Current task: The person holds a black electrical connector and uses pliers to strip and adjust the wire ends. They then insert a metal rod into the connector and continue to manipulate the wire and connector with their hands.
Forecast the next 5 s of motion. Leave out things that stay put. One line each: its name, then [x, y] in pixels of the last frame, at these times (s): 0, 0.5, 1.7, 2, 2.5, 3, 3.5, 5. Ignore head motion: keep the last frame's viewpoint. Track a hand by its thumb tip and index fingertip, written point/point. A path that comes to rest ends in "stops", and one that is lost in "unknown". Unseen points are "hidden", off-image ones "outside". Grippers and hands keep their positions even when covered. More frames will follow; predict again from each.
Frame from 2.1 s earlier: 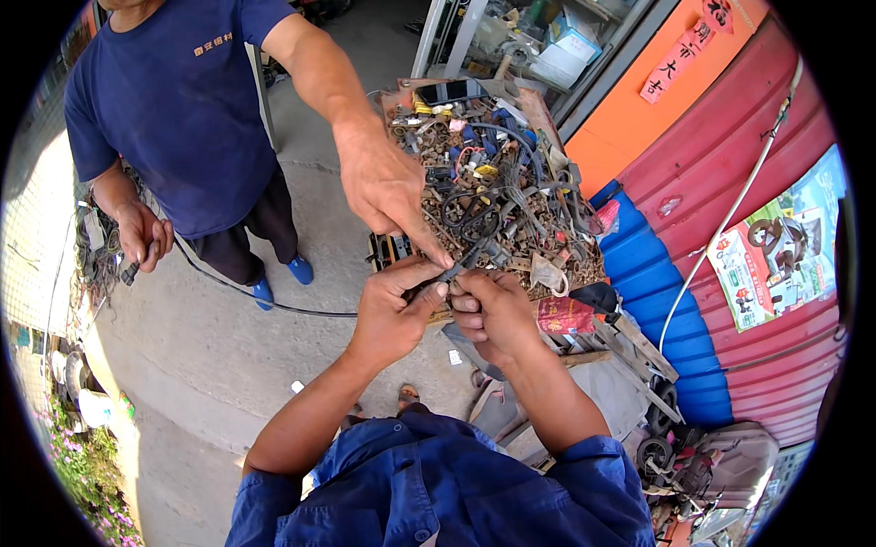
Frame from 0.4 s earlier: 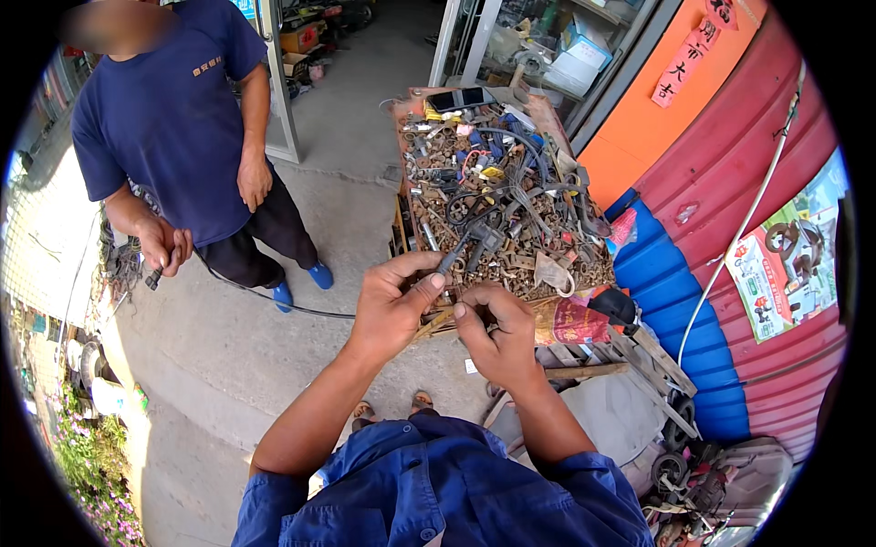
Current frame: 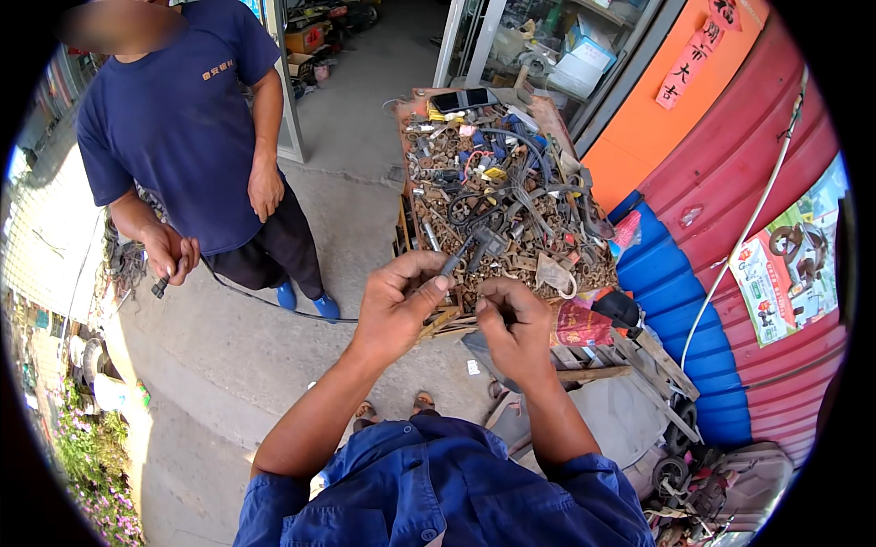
black cable with connector: [486, 241] [495, 257] [503, 268] [505, 271] [510, 278] [517, 294] [503, 284] [452, 256]
left hand: [449, 280]/[451, 267] [449, 290]/[453, 278] [458, 287]/[463, 272] [460, 291]/[465, 275] [462, 293]/[464, 274] [466, 287]/[466, 297] [468, 278]/[464, 274] [420, 259]/[425, 267]
right hand: [482, 303]/[484, 292] [481, 300]/[477, 278] [474, 287]/[474, 289] [475, 284]/[477, 287] [471, 289]/[474, 285] [476, 303]/[476, 290] [471, 291]/[472, 278] [429, 299]/[436, 276]

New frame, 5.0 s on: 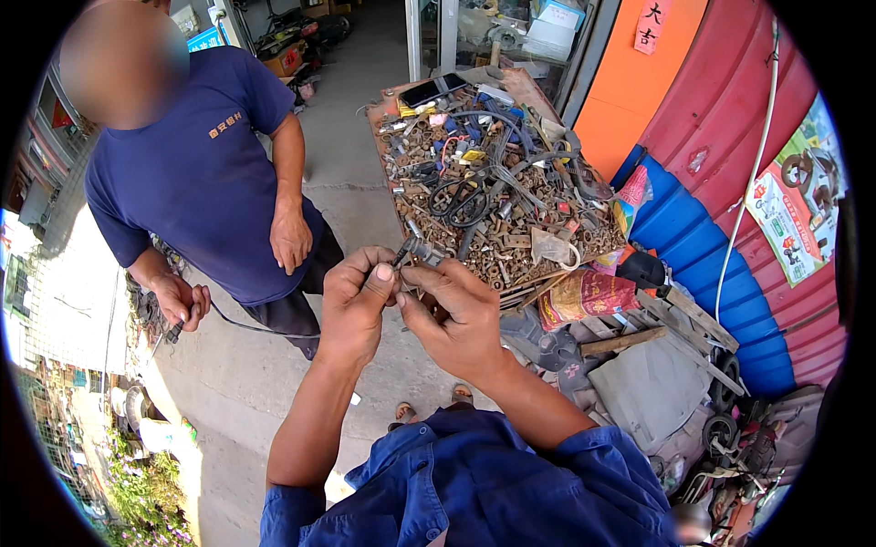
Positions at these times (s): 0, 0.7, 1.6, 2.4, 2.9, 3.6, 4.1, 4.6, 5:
black cable with connector: [424, 252] [363, 290] [296, 319] [319, 282] [317, 278] [289, 294] [274, 316] [268, 322] [279, 336]
pliers with yellow-green handles: hidden hidden hidden hidden hidden [512, 344] [419, 394] [381, 371] [343, 374]
thin metal wire: hidden hidden [329, 389] [338, 316] [347, 321] [317, 364] hidden hidden hidden
left hand: [390, 260]/[401, 267] [335, 299]/[343, 301] [272, 327]/[281, 337] [300, 288]/[310, 298] [299, 286]/[312, 292] [267, 305]/[283, 308] [249, 328]/[267, 330] [243, 335]/[260, 333] [251, 345]/[269, 346]
right hand: [408, 299]/[409, 274] [411, 358]/[411, 332] [482, 353]/[481, 355] [518, 295]/[521, 294] [517, 300]/[521, 298] [529, 354]/[516, 344] [441, 419]/[416, 400] [405, 405]/[370, 389] [374, 401]/[341, 389]

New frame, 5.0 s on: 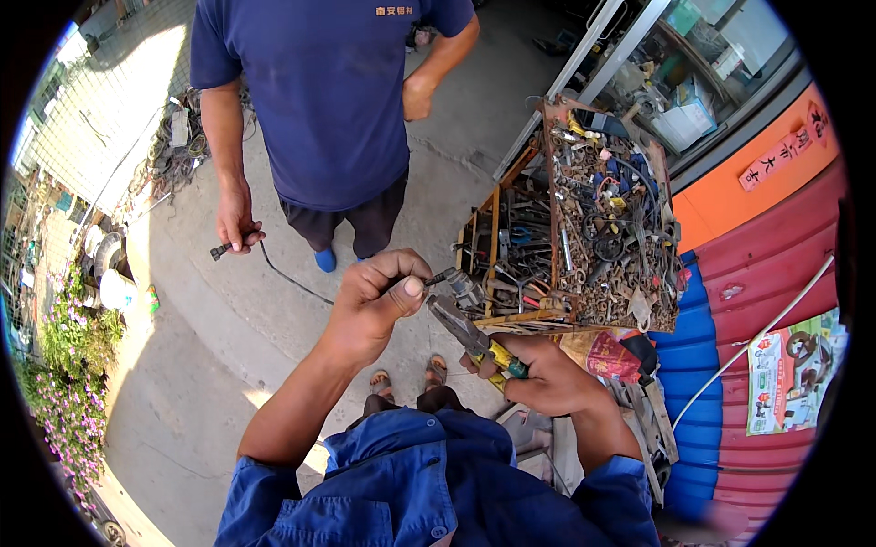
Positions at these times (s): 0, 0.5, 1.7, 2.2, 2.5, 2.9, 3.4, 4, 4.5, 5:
black cable with connector: [461, 286] [465, 293] [457, 271] [476, 271] [479, 271] [481, 277] [477, 284] [468, 235] [487, 248] [490, 254]
pliers with yellow-green handles: [485, 347] [483, 353] [447, 358] [479, 334] [482, 332] [473, 343] [460, 360] [451, 427] [497, 326] [488, 322]
left hand: [424, 282]/[428, 289] [430, 289]/[433, 298] [419, 269]/[430, 271] [433, 271]/[439, 272] [438, 275]/[442, 279] [440, 275]/[443, 275] [435, 273]/[442, 284] [428, 234]/[433, 243] [449, 249]/[448, 256] [451, 253]/[452, 261]
right hand: [509, 384]/[476, 361] [502, 388]/[484, 377] [482, 413]/[462, 398] [484, 368]/[489, 334] [485, 367]/[491, 337] [473, 377]/[472, 356] [488, 415]/[476, 390] [471, 444]/[449, 437] [505, 366]/[509, 335] [495, 359]/[501, 330]

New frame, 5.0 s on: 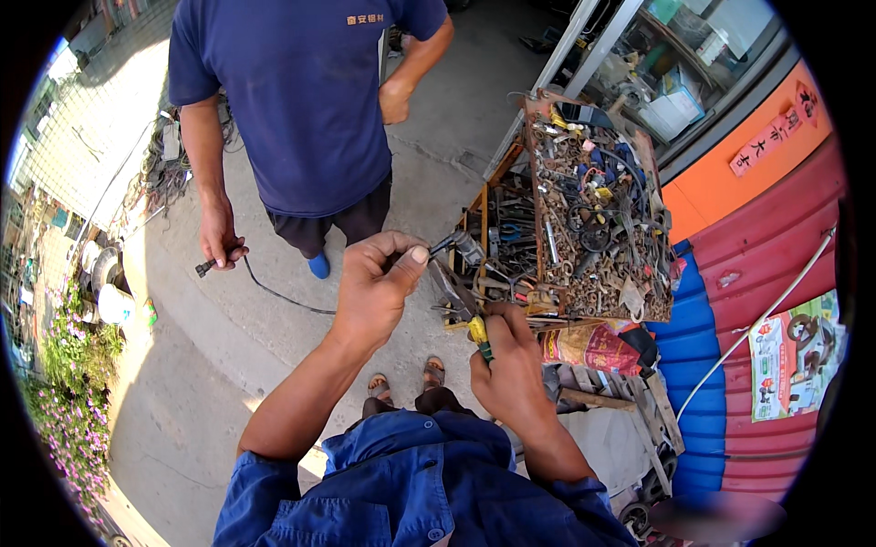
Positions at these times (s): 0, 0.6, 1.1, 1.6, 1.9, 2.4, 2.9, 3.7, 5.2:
black cable with connector: [467, 248] [466, 262] [468, 246] [472, 241] [473, 242] [469, 245] [469, 241] [451, 218] [474, 229]
pliers with yellow-green handles: [471, 317] [451, 338] [449, 339] [469, 317] [469, 316] [461, 326] [464, 324] [460, 361] [480, 303]
left hand: [427, 249]/[429, 257] [426, 253]/[428, 261] [425, 244]/[430, 252] [432, 244]/[435, 253] [433, 247]/[434, 257] [427, 249]/[432, 256] [426, 246]/[432, 255] [409, 226]/[417, 237] [429, 238]/[434, 246]
right hand: [480, 355]/[484, 324] [460, 382]/[446, 366] [467, 396]/[460, 372] [479, 354]/[481, 321] [477, 353]/[481, 325] [465, 364]/[455, 352] [468, 359]/[456, 350] [482, 407]/[453, 391] [491, 345]/[496, 314]

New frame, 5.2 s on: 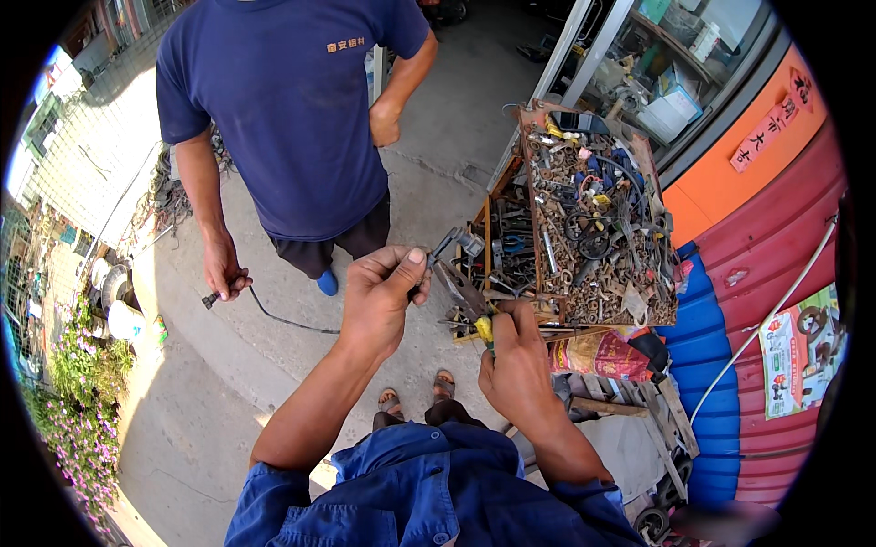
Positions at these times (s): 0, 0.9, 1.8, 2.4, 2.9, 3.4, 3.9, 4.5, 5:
black cable with connector: [467, 242] [470, 258] [481, 251] [481, 269] [473, 241] [456, 231] [452, 239] [472, 245] [481, 278]
pliers with yellow-green handles: [478, 315] [476, 330] [474, 332] [471, 341] [464, 333] [476, 376] [533, 394] hidden hidden
left hand: [423, 253]/[429, 260] [428, 262]/[435, 262] [435, 269]/[442, 262] [438, 268]/[446, 268] [429, 252]/[437, 248] [411, 246]/[427, 241] [415, 256]/[429, 248] [433, 258]/[439, 251] [434, 293]/[435, 285]
right hand: [490, 355]/[494, 325] [482, 362]/[478, 349] [482, 370]/[467, 355] [494, 392]/[465, 371] [492, 386]/[471, 368] [482, 406]/[474, 398] [525, 402]/[525, 401] [481, 380]/[476, 373] [461, 288]/[446, 269]

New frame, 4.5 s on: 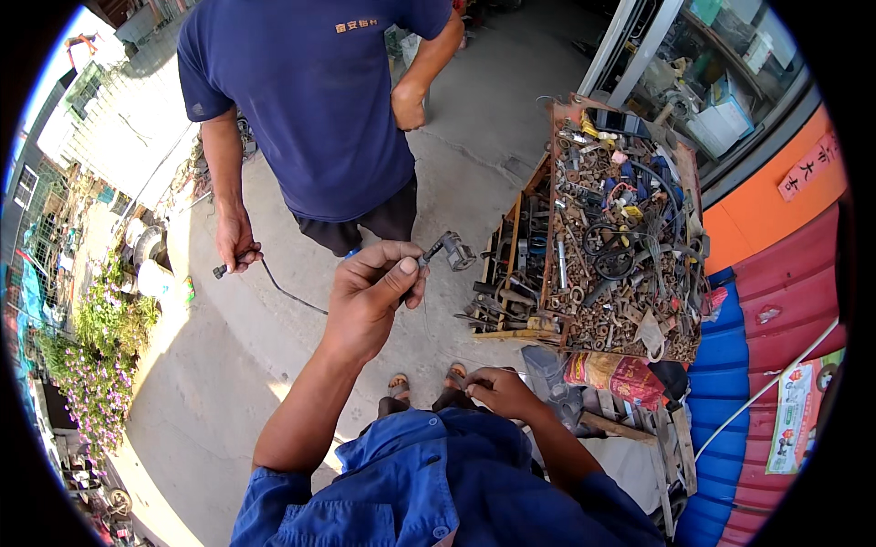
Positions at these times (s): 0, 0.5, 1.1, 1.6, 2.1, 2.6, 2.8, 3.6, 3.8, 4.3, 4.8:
black cable with connector: [456, 250] [447, 291] [406, 283] [420, 281] [441, 289] [457, 297] [458, 293] [461, 277] [460, 272] [431, 287] [431, 285]
thin metal wire: hidden hidden [472, 388] [236, 258] [268, 254] [296, 294] [293, 300] [360, 277] [352, 239] [373, 302] [358, 258]
left hand: [409, 261]/[420, 253] [392, 301]/[401, 292] [372, 325]/[371, 310] [368, 305]/[381, 305] [388, 306]/[396, 302] [404, 305]/[405, 303] [406, 296]/[406, 295] [408, 278]/[410, 282] [401, 267]/[404, 273] [408, 278]/[406, 283] [400, 271]/[401, 282]
right hand: [474, 386]/[471, 378] [419, 301]/[412, 276] [379, 291]/[383, 286] [397, 291]/[391, 290] [404, 299]/[406, 305] [416, 302]/[416, 301] [415, 297]/[416, 295] [419, 287]/[419, 297] [423, 278]/[417, 281] [435, 292]/[426, 291] [420, 294]/[418, 298]

